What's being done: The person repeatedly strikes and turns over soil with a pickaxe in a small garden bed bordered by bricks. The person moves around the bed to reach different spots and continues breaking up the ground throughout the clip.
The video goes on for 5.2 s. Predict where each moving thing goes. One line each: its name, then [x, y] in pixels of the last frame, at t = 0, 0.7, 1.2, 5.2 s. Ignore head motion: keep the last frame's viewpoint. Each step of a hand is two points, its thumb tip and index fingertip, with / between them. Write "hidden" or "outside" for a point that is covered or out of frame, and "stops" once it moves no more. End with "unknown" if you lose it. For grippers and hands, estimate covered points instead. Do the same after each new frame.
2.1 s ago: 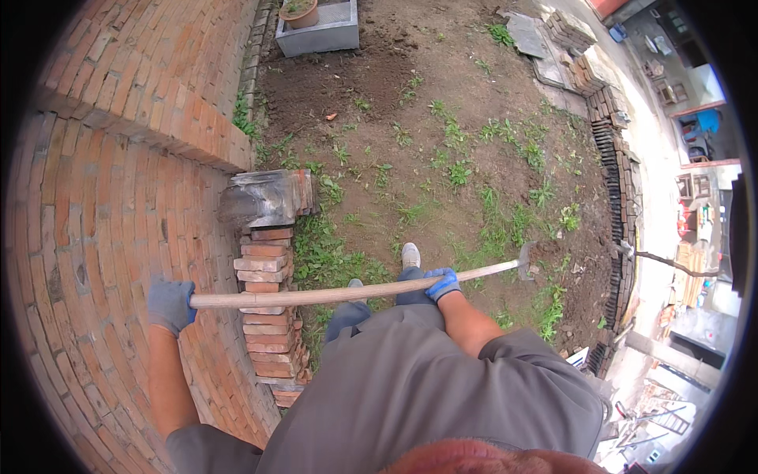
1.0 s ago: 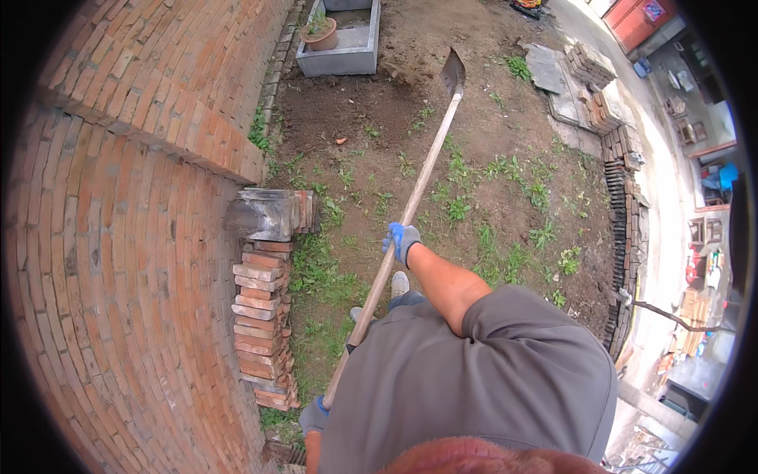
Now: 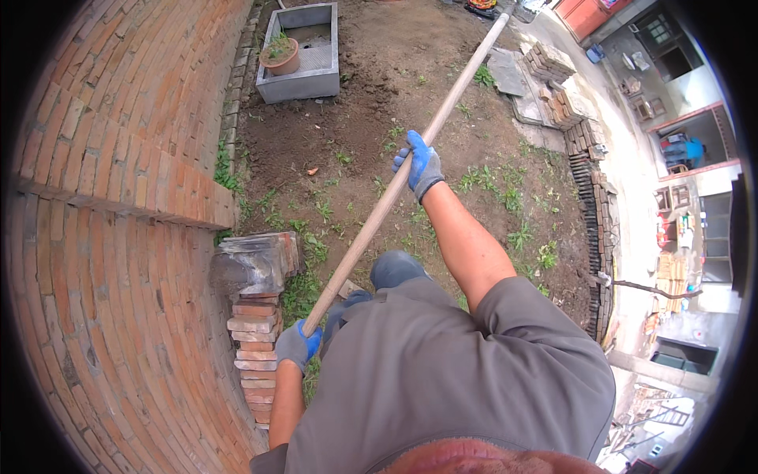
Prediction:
long wooden-handled shovel: [404, 173] [351, 221] [368, 262] outside
left hand: [319, 331]/[310, 329] [364, 395]/[351, 400] [404, 405]/[395, 411] unknown
right hand: [412, 135]/[410, 146] [343, 243]/[353, 254] [358, 230]/[362, 237] outside

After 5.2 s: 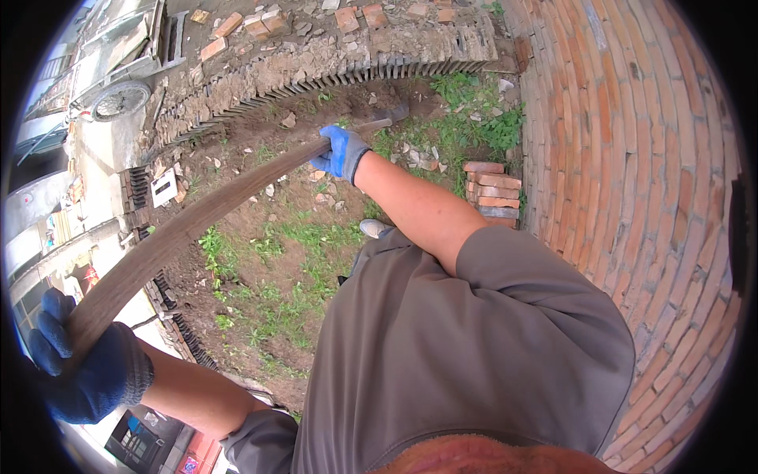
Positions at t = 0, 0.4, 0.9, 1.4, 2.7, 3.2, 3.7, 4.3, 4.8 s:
long wooden-handled shovel: [296, 156] [280, 225] [247, 210] [236, 135] [246, 229] [317, 305] [351, 317] [373, 264] [381, 256]
right hand: [322, 130]/[320, 136] [317, 169]/[318, 177] [303, 156]/[304, 164] [281, 130]/[279, 138] [287, 186]/[290, 189] [339, 214]/[342, 215] [357, 255]/[367, 251] [380, 224]/[392, 232] [377, 225]/[385, 230]

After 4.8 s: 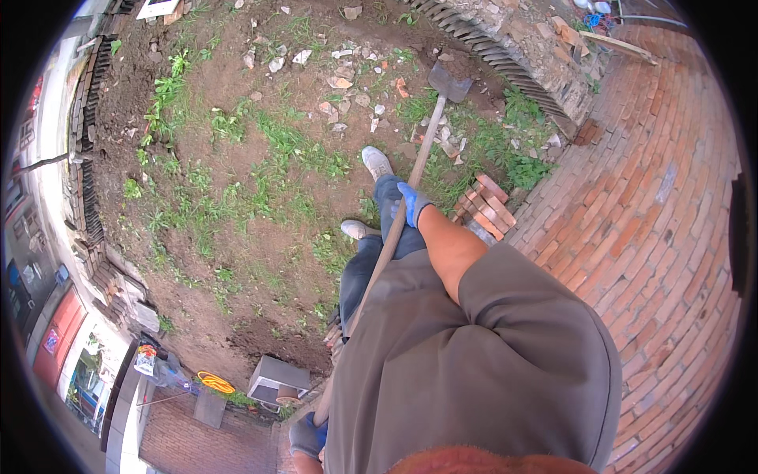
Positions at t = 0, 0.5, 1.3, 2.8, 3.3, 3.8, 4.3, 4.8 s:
long wooden-handled shovel: [397, 225] [381, 262] [308, 314] [301, 385] [294, 373] [335, 366] [426, 355] [524, 342]
left hand: [328, 420]/[318, 418] [331, 419]/[323, 416] [363, 413]/[357, 412] [424, 377]/[427, 372] [366, 433]/[359, 435] [267, 447]/[262, 442] outside unknown
right hand: [399, 185]/[399, 193] [381, 223]/[383, 223] [291, 260]/[294, 258] [291, 381]/[292, 380] [263, 311]/[268, 312] [362, 279]/[358, 278] [435, 255]/[433, 257] [478, 242]/[470, 239]

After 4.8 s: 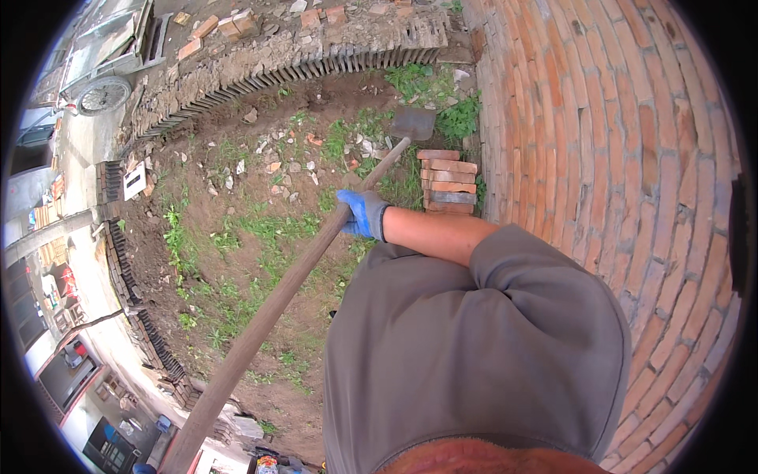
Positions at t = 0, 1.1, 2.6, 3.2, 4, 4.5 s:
long wooden-handled shovel: [328, 231] [338, 242] [318, 238] [322, 236] [302, 259] [303, 241]
left hand: outside [206, 391]/[210, 383] [198, 468]/[188, 454] [192, 440]/[178, 428] [169, 467]/[162, 452] outside
right hand: [339, 196]/[339, 199] [364, 188]/[368, 198] [339, 194]/[339, 198] [350, 182]/[351, 189] [321, 219]/[320, 224] [341, 178]/[340, 188]

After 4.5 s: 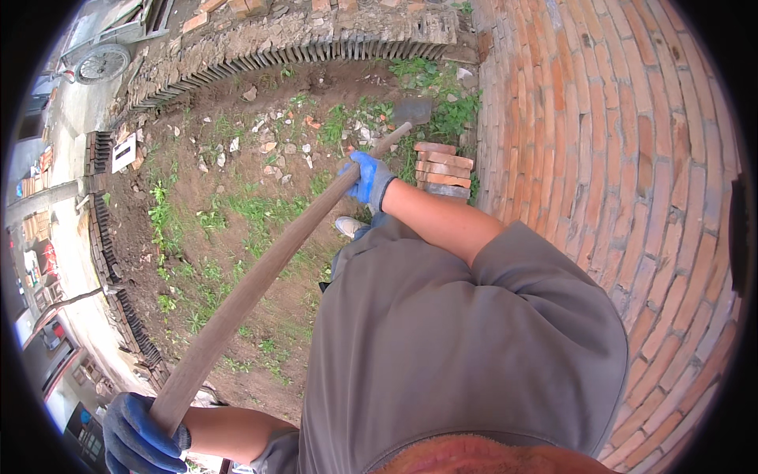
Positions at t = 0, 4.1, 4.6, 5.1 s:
long wooden-handled shovel: [327, 199] [311, 144] [298, 71] [291, 72]
left hand: outside [98, 325]/[97, 309] unknown
right hand: [351, 154]/[349, 163] [341, 126]/[339, 131] [352, 57]/[342, 63] [338, 56]/[330, 60]

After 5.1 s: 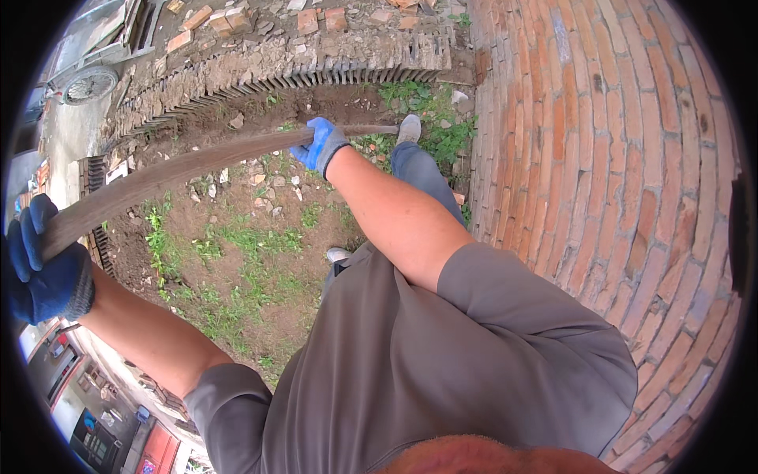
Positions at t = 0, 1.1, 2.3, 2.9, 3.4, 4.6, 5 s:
long wooden-handled shovel: [261, 143] [256, 166] [251, 246] [251, 213] [266, 211] [344, 312] [352, 276]
right hand: [310, 120]/[303, 125] [303, 136]/[299, 145] [308, 187]/[301, 192] [294, 177]/[294, 180] [292, 185]/[295, 188] [355, 265]/[361, 261] [375, 254]/[376, 259]

